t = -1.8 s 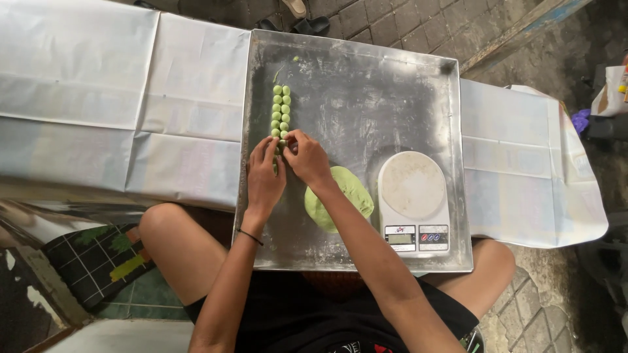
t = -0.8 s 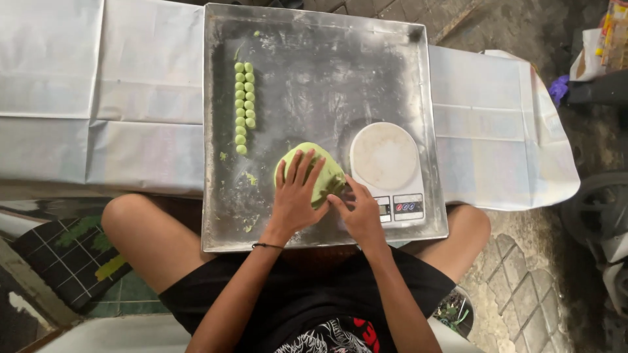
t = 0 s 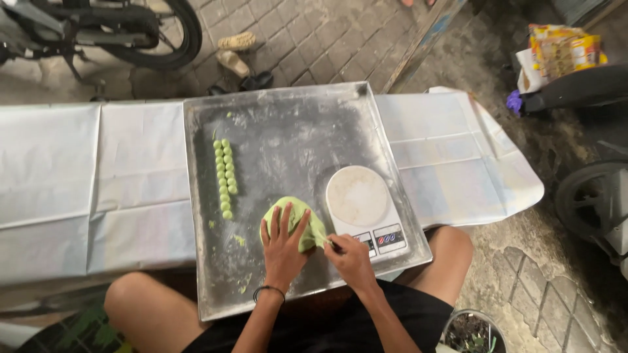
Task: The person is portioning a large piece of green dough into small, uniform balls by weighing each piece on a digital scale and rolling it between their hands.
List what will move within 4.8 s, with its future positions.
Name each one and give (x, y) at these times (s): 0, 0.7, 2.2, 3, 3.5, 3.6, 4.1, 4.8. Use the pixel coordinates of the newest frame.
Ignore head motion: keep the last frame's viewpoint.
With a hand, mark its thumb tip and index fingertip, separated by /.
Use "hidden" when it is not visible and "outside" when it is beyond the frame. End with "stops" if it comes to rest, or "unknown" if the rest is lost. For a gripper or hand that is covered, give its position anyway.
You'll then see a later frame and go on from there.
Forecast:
small green dough piece: (322, 241) (324, 233) (355, 235) (324, 245) (360, 207) stops
left hand: (313, 246)/(309, 212) (320, 243)/(309, 211) (322, 245)/(326, 235) (316, 249)/(319, 240) (314, 243)/(318, 233) (315, 242)/(318, 232) (318, 245)/(317, 233) (320, 244)/(322, 238)
right hand: (324, 244)/(324, 238) (326, 238)/(328, 231) (357, 239)/(351, 235) (321, 246)/(317, 241) (358, 211)/(364, 200) (354, 215)/(360, 208) (320, 239)/(320, 232) (332, 248)/(332, 243)

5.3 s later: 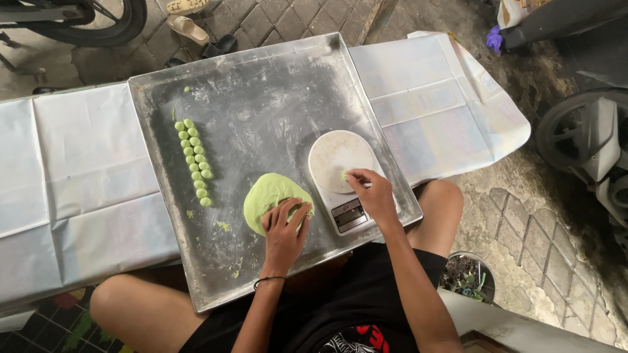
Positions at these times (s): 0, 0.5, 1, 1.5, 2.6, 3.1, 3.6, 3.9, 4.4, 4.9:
small green dough piece: (345, 176) (339, 186) (311, 219) (310, 226) (308, 231) (308, 228) (313, 232) (306, 224) (311, 232) (307, 223)
left hand: (309, 215)/(310, 208) (311, 219)/(308, 204) (308, 222)/(308, 215) (304, 221)/(299, 205) (305, 225)/(308, 231) (308, 227)/(311, 230) (311, 228)/(308, 231) (303, 224)/(308, 230) (305, 225)/(305, 229) (306, 227)/(306, 223)
right hand: (347, 177)/(348, 175) (335, 189)/(336, 185) (314, 216)/(310, 218) (311, 226)/(316, 230) (309, 228)/(311, 223) (311, 224)/(305, 227) (311, 223)/(311, 228) (312, 224)/(303, 222) (309, 234)/(317, 233) (310, 229)/(306, 221)

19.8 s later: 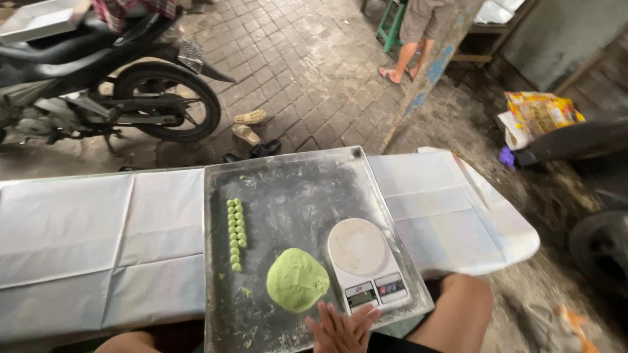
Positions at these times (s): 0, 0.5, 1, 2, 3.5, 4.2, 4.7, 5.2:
small green dough piece: hidden hidden hidden hidden hidden (291, 328) (259, 268) (247, 252)
left hand: (343, 323)/(346, 301) (314, 318)/(353, 293) outside/(328, 339) (301, 307)/(345, 283) (297, 293)/(343, 271) (285, 288)/(294, 270) (231, 277)/(236, 264) (245, 280)/(231, 263)

